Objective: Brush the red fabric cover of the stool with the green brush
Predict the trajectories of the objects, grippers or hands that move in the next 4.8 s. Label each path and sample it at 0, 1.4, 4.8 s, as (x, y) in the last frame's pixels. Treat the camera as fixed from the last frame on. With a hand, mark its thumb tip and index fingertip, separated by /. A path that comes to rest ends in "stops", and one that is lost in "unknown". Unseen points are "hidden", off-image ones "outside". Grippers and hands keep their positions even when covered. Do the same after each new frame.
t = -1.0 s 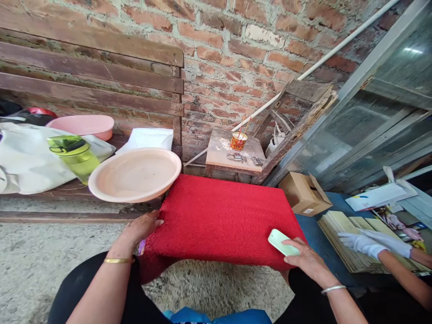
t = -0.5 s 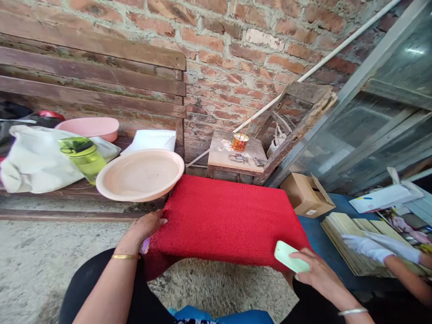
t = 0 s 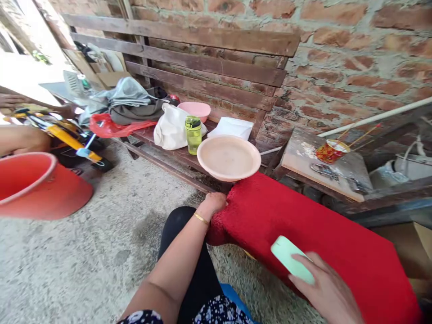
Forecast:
light green brush: (293, 259) (335, 318) hidden
left hand: (227, 203)/(225, 203) (225, 202)/(224, 204) (224, 205)/(228, 195)
right hand: (298, 275)/(293, 260) (323, 315)/(319, 293) unknown

